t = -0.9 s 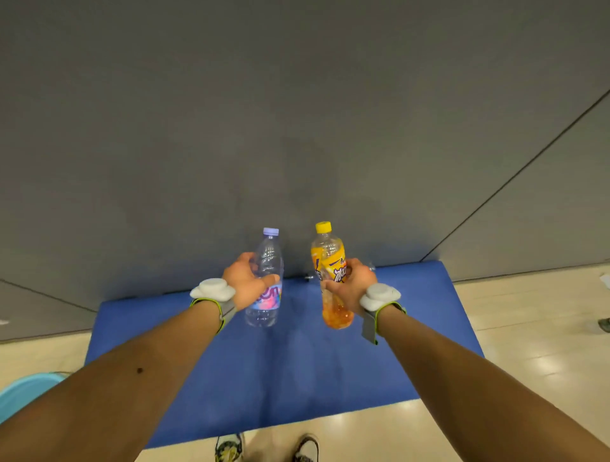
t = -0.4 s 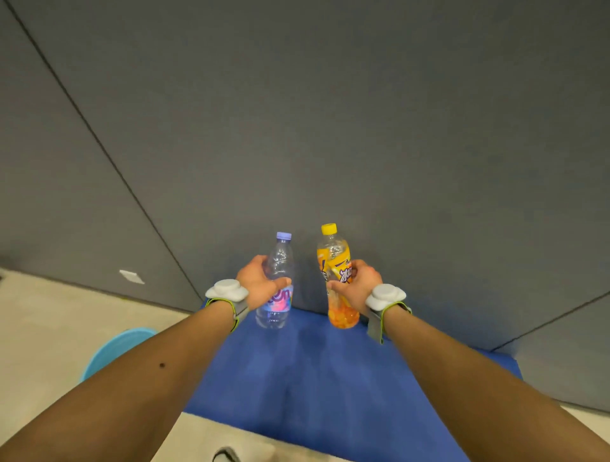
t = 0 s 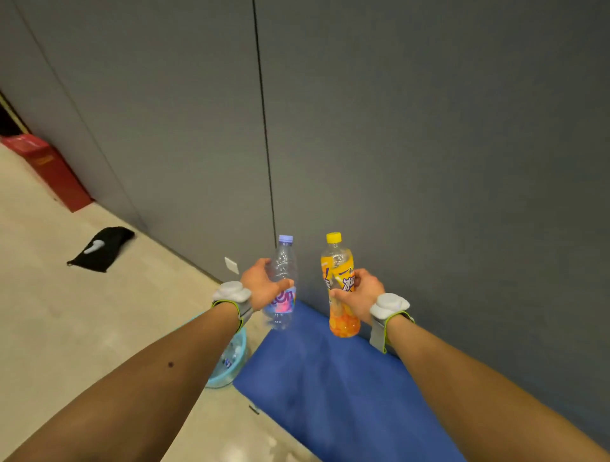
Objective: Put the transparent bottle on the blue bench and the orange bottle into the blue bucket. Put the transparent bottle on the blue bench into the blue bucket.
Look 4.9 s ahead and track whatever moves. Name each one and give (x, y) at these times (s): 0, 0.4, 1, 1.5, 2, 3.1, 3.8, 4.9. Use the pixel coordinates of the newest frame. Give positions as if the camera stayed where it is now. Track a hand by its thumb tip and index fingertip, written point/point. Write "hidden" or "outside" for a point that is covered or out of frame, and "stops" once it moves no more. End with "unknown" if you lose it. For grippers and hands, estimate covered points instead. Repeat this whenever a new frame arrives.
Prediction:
clear bottle with purple cap and label: (282, 284) (205, 275) (189, 314) (208, 348) (211, 360) stops
orange bottle with yellow cap: (339, 286) (242, 258) (208, 282) (213, 320) (203, 330) stops
clear cola bottle with red label and black cap: hidden hidden hidden hidden hidden hidden (479, 380) (497, 408)
left hand: (294, 282)/(271, 261) (195, 258)/(179, 246) (177, 283)/(161, 277) (199, 324)/(184, 320) (194, 322)/(187, 320) (282, 222)/(281, 221) (369, 272)/(368, 271) (458, 396)/(460, 395)
right hand: (329, 293)/(342, 279) (230, 264)/(244, 250) (196, 284)/(205, 276) (205, 321)/(214, 314) (207, 317)/(214, 310) (307, 230)/(309, 230) (405, 292)/(407, 291) (493, 430)/(497, 409)

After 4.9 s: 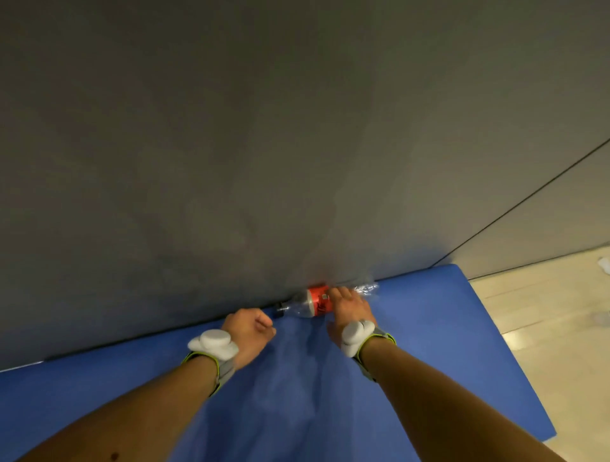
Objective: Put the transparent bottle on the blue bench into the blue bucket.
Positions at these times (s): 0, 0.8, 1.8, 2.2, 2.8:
clear cola bottle with red label and black cap: (325, 299) (283, 332) hidden hidden outside
left hand: (275, 330)/(274, 328) (232, 362)/(231, 359) unknown
right hand: (333, 330)/(327, 296) (286, 344)/(292, 323) unknown

